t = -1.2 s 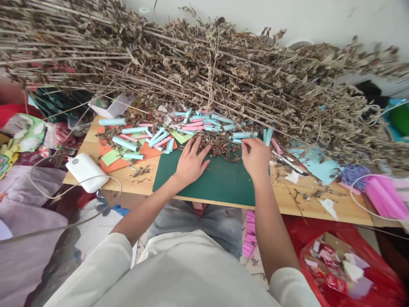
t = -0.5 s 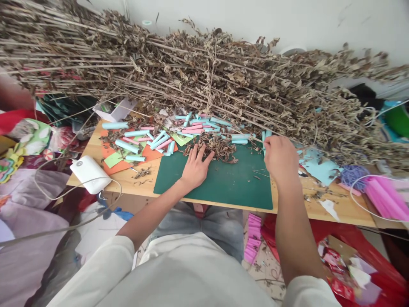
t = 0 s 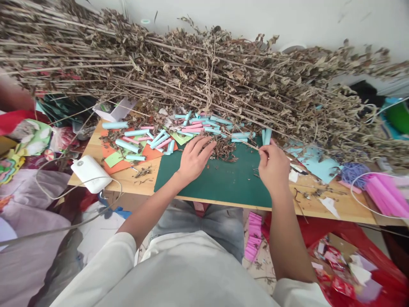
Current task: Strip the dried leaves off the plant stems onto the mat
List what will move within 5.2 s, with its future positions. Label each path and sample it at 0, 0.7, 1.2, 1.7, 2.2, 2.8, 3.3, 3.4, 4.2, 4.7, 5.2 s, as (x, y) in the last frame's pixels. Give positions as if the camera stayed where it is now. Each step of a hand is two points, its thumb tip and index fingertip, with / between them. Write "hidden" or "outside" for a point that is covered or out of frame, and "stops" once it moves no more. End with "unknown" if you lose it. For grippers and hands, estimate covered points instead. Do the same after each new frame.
thin forked bare stem: (252, 147) (234, 169) (304, 227) hidden hidden hidden hidden hidden hidden hidden hidden
small dried leafy sprig: hidden hidden hidden hidden hidden (213, 156) (207, 158) (208, 157) (209, 162) (205, 161) (208, 148)
left hand: (210, 152)/(215, 143) (206, 158)/(211, 157) (205, 164)/(210, 160) (208, 157)/(210, 154) (214, 163)/(217, 161) (210, 158)/(212, 156) (206, 161)/(208, 160) (206, 160)/(208, 159) (207, 165)/(207, 164) (201, 162)/(202, 161) (201, 150)/(207, 148)
right hand: (263, 153)/(258, 152) (255, 175)/(252, 177) (303, 238)/(304, 239) (259, 277)/(267, 291) (235, 160)/(230, 157) (212, 157)/(214, 155) (210, 160)/(207, 157) (210, 159)/(209, 156) (214, 162)/(210, 163) (215, 165)/(206, 164) (218, 153)/(208, 150)

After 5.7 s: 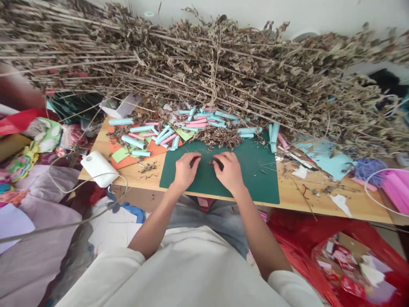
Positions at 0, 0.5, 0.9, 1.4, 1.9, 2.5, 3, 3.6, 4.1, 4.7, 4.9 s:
small dried leafy sprig: (210, 160) (211, 159) (214, 157) (214, 156) (215, 158) (215, 158) (215, 156) (218, 158) (215, 158) (217, 159) (219, 160)
left hand: (199, 157)/(202, 155) (210, 160)/(211, 160) (212, 160)/(213, 159) (212, 158)/(212, 157) (211, 157)/(212, 157) (211, 159)/(214, 159) (212, 158)/(212, 157) (211, 159)/(210, 157) (212, 160)/(214, 157) (214, 160)/(218, 161) (214, 160)/(217, 161)
right hand: (217, 160)/(212, 156) (214, 161)/(210, 159) (218, 159)/(214, 159) (216, 158)/(213, 157) (219, 160)/(216, 157) (217, 159)/(214, 160) (219, 161)/(215, 156) (223, 159)/(220, 158) (218, 161)/(213, 160) (220, 162)/(215, 162) (224, 160)/(219, 160)

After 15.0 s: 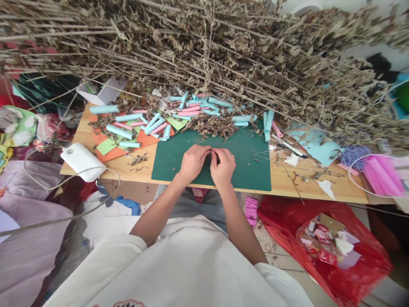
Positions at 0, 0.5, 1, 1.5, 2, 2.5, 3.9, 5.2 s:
left hand: (208, 151)/(211, 150) (208, 150)/(210, 151) (209, 151)/(211, 151) (208, 150)/(211, 149) (209, 151)/(210, 153) (209, 150)/(210, 152) (209, 151)/(210, 153) (197, 119)/(198, 123)

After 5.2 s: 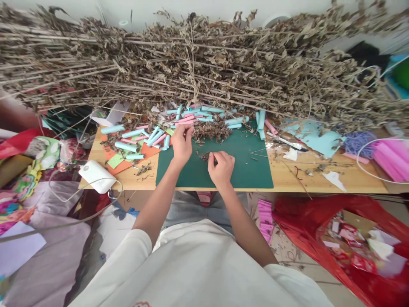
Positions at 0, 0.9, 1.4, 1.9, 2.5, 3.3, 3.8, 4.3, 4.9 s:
small dried leafy sprig: (206, 156) (203, 154) (204, 155) (203, 155) (203, 156) (205, 155) (206, 155) (208, 153) (274, 157)
left hand: (191, 128)/(193, 131) (191, 152)/(191, 156) (190, 153)/(191, 158) (189, 152)/(190, 157) (190, 153)/(192, 157) (202, 153)/(202, 157) (197, 151)/(197, 156) (198, 155)/(200, 159) (201, 165)/(203, 165)
right hand: (212, 154)/(210, 159) (212, 156)/(211, 151) (214, 155)/(211, 155) (213, 156)/(211, 152) (212, 155)/(210, 156) (209, 155)/(211, 154) (216, 153)/(214, 154) (212, 156)/(214, 149) (276, 157)/(274, 156)

